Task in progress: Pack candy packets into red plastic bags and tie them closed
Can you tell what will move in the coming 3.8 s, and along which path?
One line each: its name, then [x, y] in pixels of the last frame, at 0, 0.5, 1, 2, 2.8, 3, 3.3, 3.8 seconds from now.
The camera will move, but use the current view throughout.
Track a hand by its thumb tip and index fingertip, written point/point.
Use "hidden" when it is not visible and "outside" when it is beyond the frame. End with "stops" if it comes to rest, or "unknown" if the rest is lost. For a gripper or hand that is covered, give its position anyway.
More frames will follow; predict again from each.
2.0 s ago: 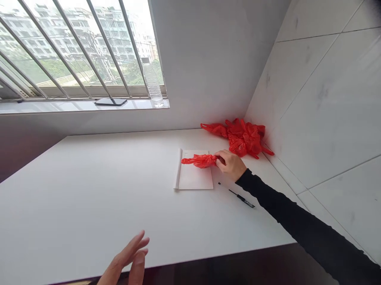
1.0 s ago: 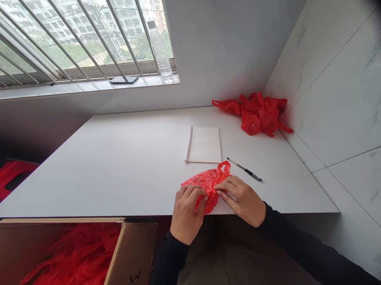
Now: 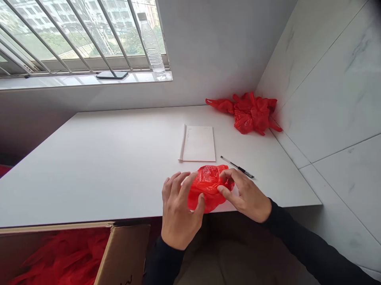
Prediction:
red plastic bag of candy: [208, 187] [202, 192] [204, 192] [205, 193] [200, 196] [201, 201] [198, 202] [198, 201]
left hand: [195, 191]/[194, 179] [176, 183]/[178, 183] [183, 191]/[185, 185] [148, 192]/[164, 186] [182, 208]/[180, 221] [172, 206]/[174, 195] [174, 213]/[172, 192] [174, 208]/[171, 184]
right hand: [223, 186]/[221, 181] [223, 186]/[216, 181] [228, 185]/[227, 189] unknown

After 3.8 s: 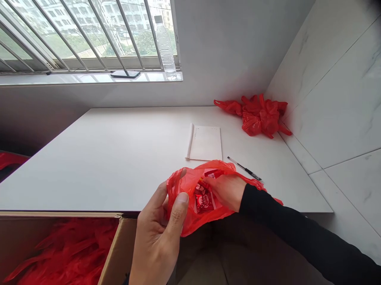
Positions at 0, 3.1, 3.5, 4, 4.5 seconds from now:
red plastic bag of candy: [205, 196] hidden [169, 250] [164, 247] [164, 239]
right hand: [216, 189]/[206, 183] [181, 206]/[167, 183] [197, 247]/[196, 250] [187, 229]/[172, 215] [188, 233]/[166, 218]

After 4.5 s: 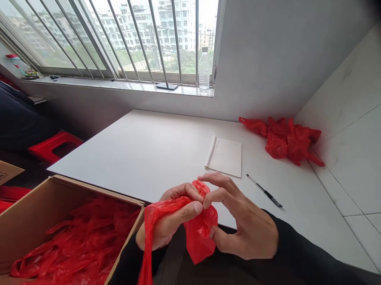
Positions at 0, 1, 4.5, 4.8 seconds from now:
red plastic bag of candy: [198, 224] [204, 207] hidden hidden
red plastic bag of candy: [277, 146] [277, 146] [268, 156] [240, 198]
left hand: [201, 204]/[200, 210] [200, 196]/[207, 171] [226, 182]/[226, 172] [236, 183]/[238, 182]
right hand: [214, 227]/[202, 208] [222, 178]/[218, 184] [272, 157]/[270, 151] [246, 188]/[240, 176]

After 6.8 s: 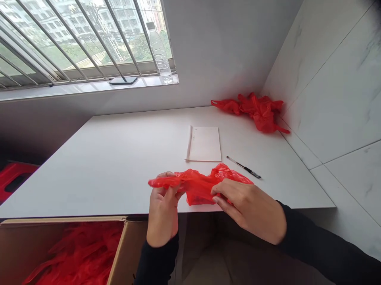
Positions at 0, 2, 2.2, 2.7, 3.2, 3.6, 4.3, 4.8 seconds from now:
red plastic bag of candy: [204, 187] [206, 195] [205, 190] [217, 214] [213, 233] [206, 205] [202, 197] [224, 215]
left hand: [180, 177]/[177, 178] [191, 187]/[186, 174] [181, 189]/[170, 173] [199, 208]/[208, 191] [173, 209]/[193, 218] [134, 187]/[153, 186] [135, 181]/[147, 180] [244, 218]/[248, 227]

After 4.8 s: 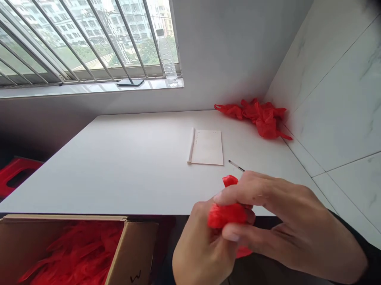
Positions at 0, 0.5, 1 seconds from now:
red plastic bag of candy: [229, 216] [217, 224] [219, 210]
left hand: [249, 221]/[252, 230] [220, 195]/[224, 203] [211, 193]/[220, 182]
right hand: [231, 217]/[221, 197] [236, 221]/[227, 208] [219, 185]/[208, 187]

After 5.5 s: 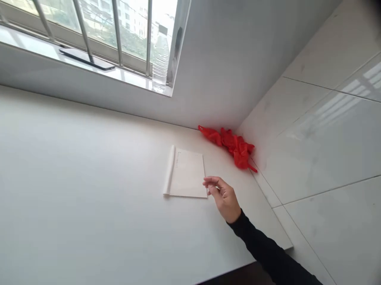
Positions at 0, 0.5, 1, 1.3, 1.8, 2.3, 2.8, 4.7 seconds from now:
red plastic bag of candy: [241, 157] [243, 159] [257, 226] [279, 275] [265, 278] outside outside outside
right hand: [210, 186]/[204, 182] [245, 154]/[246, 155] [249, 206]/[244, 210] [244, 249]/[233, 234] [242, 252]/[236, 237] [243, 256]/[236, 231] [264, 228]/[258, 227] [201, 281]/[189, 275]

